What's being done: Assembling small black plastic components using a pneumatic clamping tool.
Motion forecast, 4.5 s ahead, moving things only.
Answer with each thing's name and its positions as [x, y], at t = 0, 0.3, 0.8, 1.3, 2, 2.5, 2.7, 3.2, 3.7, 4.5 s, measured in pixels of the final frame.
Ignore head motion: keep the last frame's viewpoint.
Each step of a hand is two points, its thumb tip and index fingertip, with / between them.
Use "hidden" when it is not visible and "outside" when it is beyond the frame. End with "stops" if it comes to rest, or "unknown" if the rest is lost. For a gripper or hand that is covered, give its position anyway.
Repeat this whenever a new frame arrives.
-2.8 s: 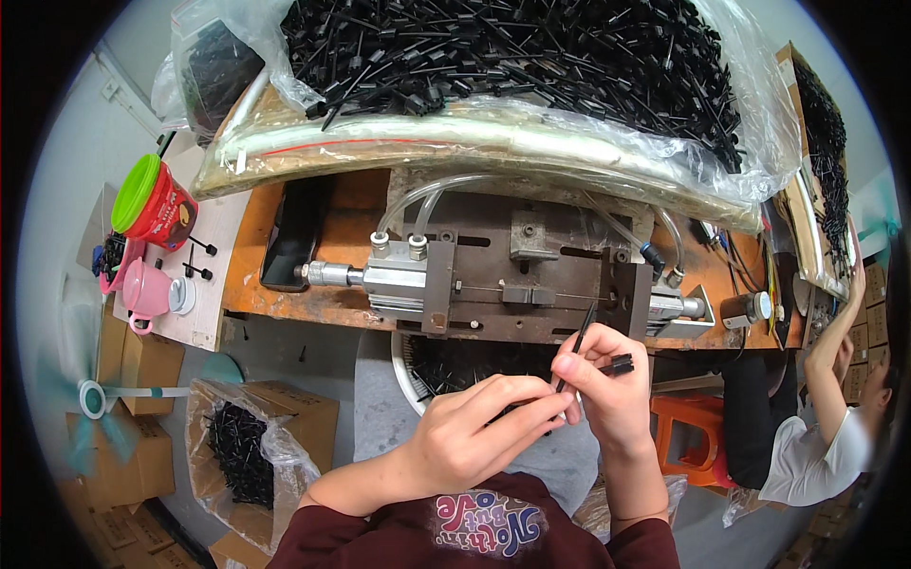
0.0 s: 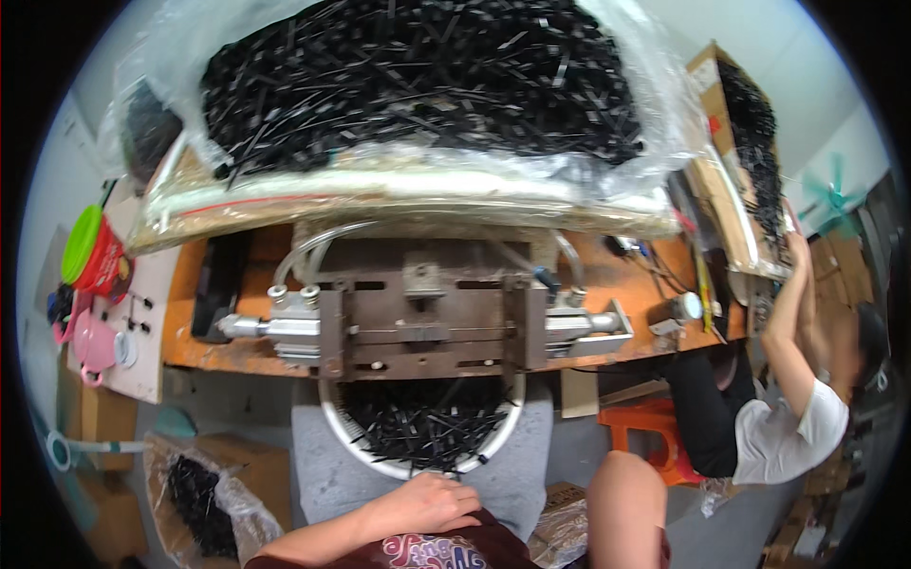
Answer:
bunch of black plastic wands: hidden hidden hidden hidden hidden hidden hidden hidden [425, 89] [488, 38]
left hand: [476, 524]/[472, 509] [456, 500]/[451, 489] [384, 446]/[390, 440] [376, 445]/[384, 434] [358, 430]/[353, 405] [342, 438]/[329, 401] [346, 440]/[334, 405] [370, 448]/[363, 421] [375, 450]/[372, 424] [403, 468]/[399, 446]

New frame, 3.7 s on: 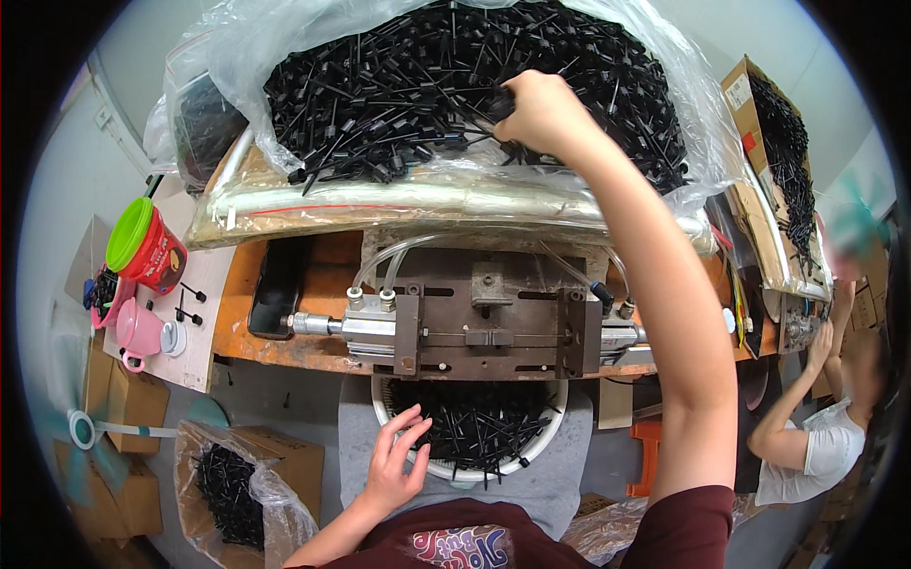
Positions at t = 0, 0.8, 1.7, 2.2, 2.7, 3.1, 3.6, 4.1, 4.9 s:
bunch of black plastic wands: [498, 107] [562, 65] [587, 101] [472, 376] [454, 402] [426, 412] [433, 414] [429, 410] [441, 401]
black plastic wand: hidden hidden hidden hidden [504, 356] [489, 337] [487, 346] hidden hidden
left hand: [427, 447]/[429, 422] [458, 465]/[461, 443] [472, 433]/[466, 380] [472, 376]/[513, 378] [457, 396]/[473, 400] [404, 387]/[438, 416] [365, 380]/[459, 399] [443, 405]/[462, 380] [444, 388]/[481, 381]
right hand: [499, 130]/[505, 102] [527, 80]/[542, 70] [585, 93]/[599, 88] [495, 428]/[486, 409] [510, 405]/[507, 380] [494, 401]/[490, 375] [482, 416]/[479, 390] [497, 406]/[498, 385] [480, 438]/[476, 412]

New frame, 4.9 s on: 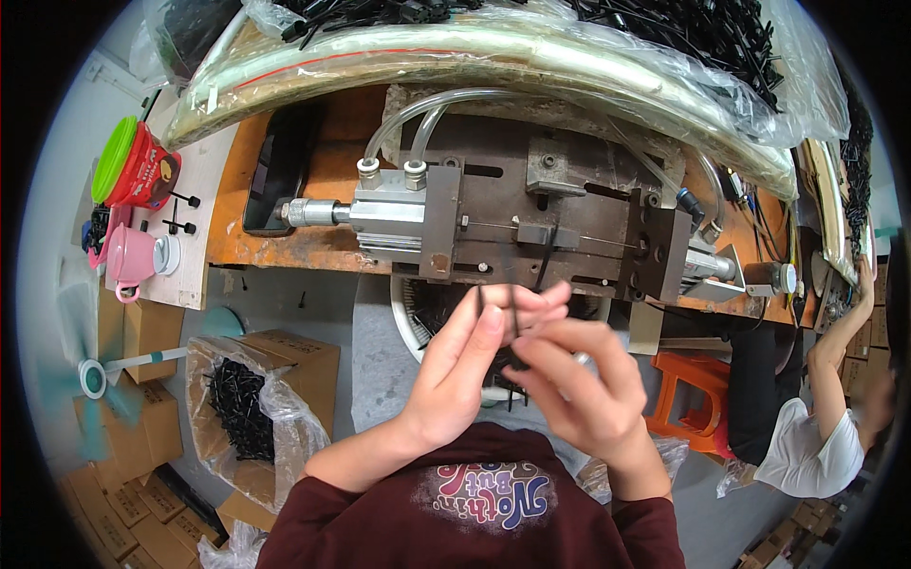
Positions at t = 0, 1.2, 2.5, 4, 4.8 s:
bunch of black plastic wands: [481, 316] [496, 283] hidden hidden hidden
left hand: [488, 300]/[534, 294] [514, 337]/[523, 282] outside unknown
right hand: [525, 368]/[527, 337] [523, 400]/[530, 376] [523, 413]/[530, 399] [501, 420]/[505, 408] [495, 423]/[497, 411]

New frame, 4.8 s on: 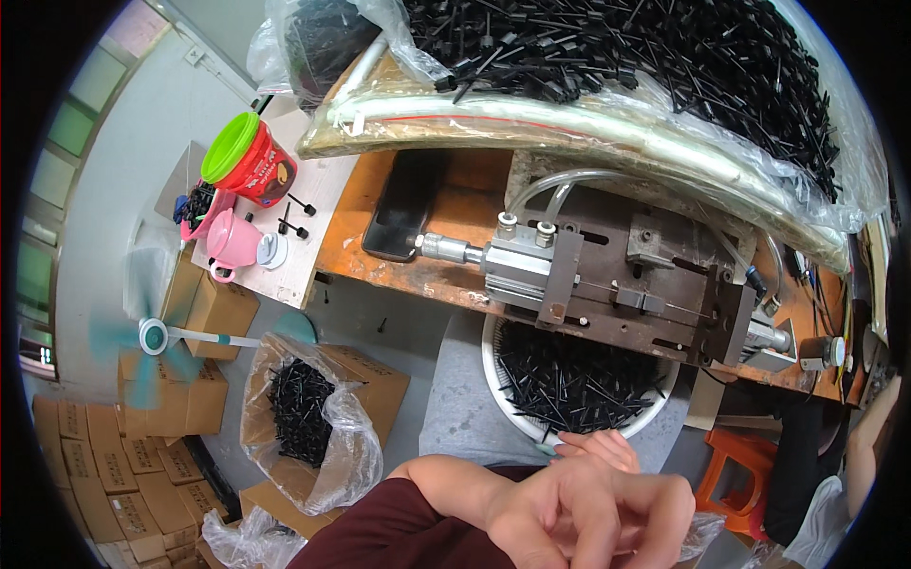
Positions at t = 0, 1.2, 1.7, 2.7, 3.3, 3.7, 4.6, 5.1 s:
white basket of black parts: [576, 377] [570, 378] [563, 367] [557, 357] [555, 359] [570, 350] [571, 365] [562, 372]
left hand: outside [479, 342]/[471, 313] [470, 338]/[466, 298] [451, 323]/[445, 284] [467, 302]/[465, 294] [466, 314]/[473, 273] [474, 328]/[460, 280] [495, 376]/[486, 327]
right hand: [559, 464]/[564, 453] [575, 405]/[566, 357] [571, 355]/[576, 321] [586, 429]/[609, 406] [589, 426]/[602, 410] [583, 441]/[595, 430] [581, 452]/[586, 446] [676, 392]/[693, 374]

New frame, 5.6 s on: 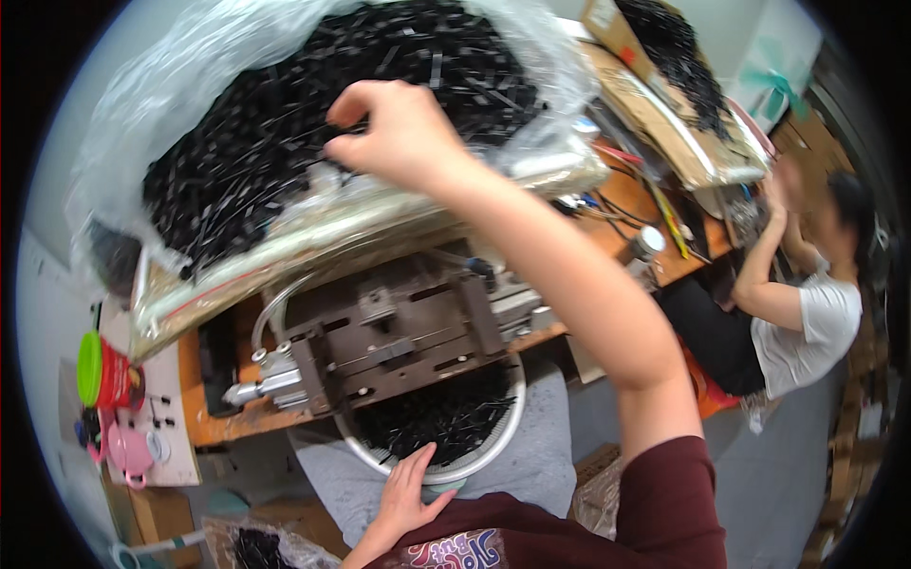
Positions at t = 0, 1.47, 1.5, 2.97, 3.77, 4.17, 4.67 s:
left hand: [450, 493]/[434, 453] [487, 523]/[503, 486] [492, 527]/[511, 488] [430, 500]/[438, 485] [417, 480]/[426, 476] [433, 485]/[436, 478] [436, 486]/[439, 475]
right hand: [326, 147]/[333, 125] [350, 144]/[364, 114] [343, 141]/[355, 106] [455, 539]/[429, 535] [493, 493]/[478, 480] [721, 367]/[729, 341] [662, 307]/[665, 291]

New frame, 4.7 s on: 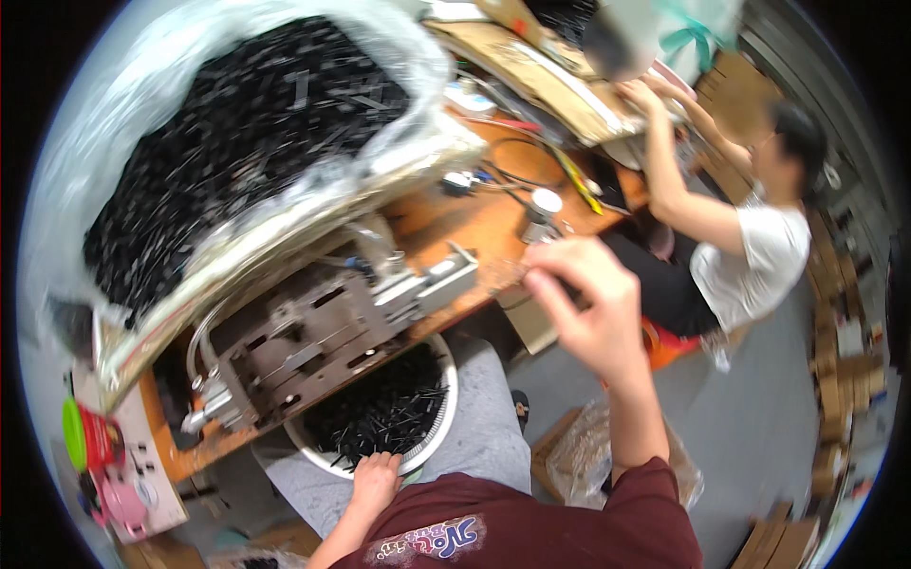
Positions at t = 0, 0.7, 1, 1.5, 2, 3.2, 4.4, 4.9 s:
bunch of black plastic wands: hidden hidden [252, 166] [250, 98] [277, 84] [371, 345] [360, 377] [353, 403]
black plastic wand: hidden hidden hidden hidden hidden [348, 443] [313, 362] [321, 375]
left hand: [399, 479]/[399, 467] [416, 473]/[410, 459] [413, 472]/[408, 454] [390, 476]/[369, 434] [316, 434]/[282, 396] [365, 471]/[337, 438] [335, 404]/[322, 390] [377, 460]/[345, 430]
right hand: [547, 269]/[548, 253] [277, 184]/[250, 158] [267, 177]/[260, 156] [235, 137]/[250, 125] [253, 106]/[263, 101] [363, 340]/[355, 341] [362, 406]/[333, 371] [352, 410]/[327, 387]

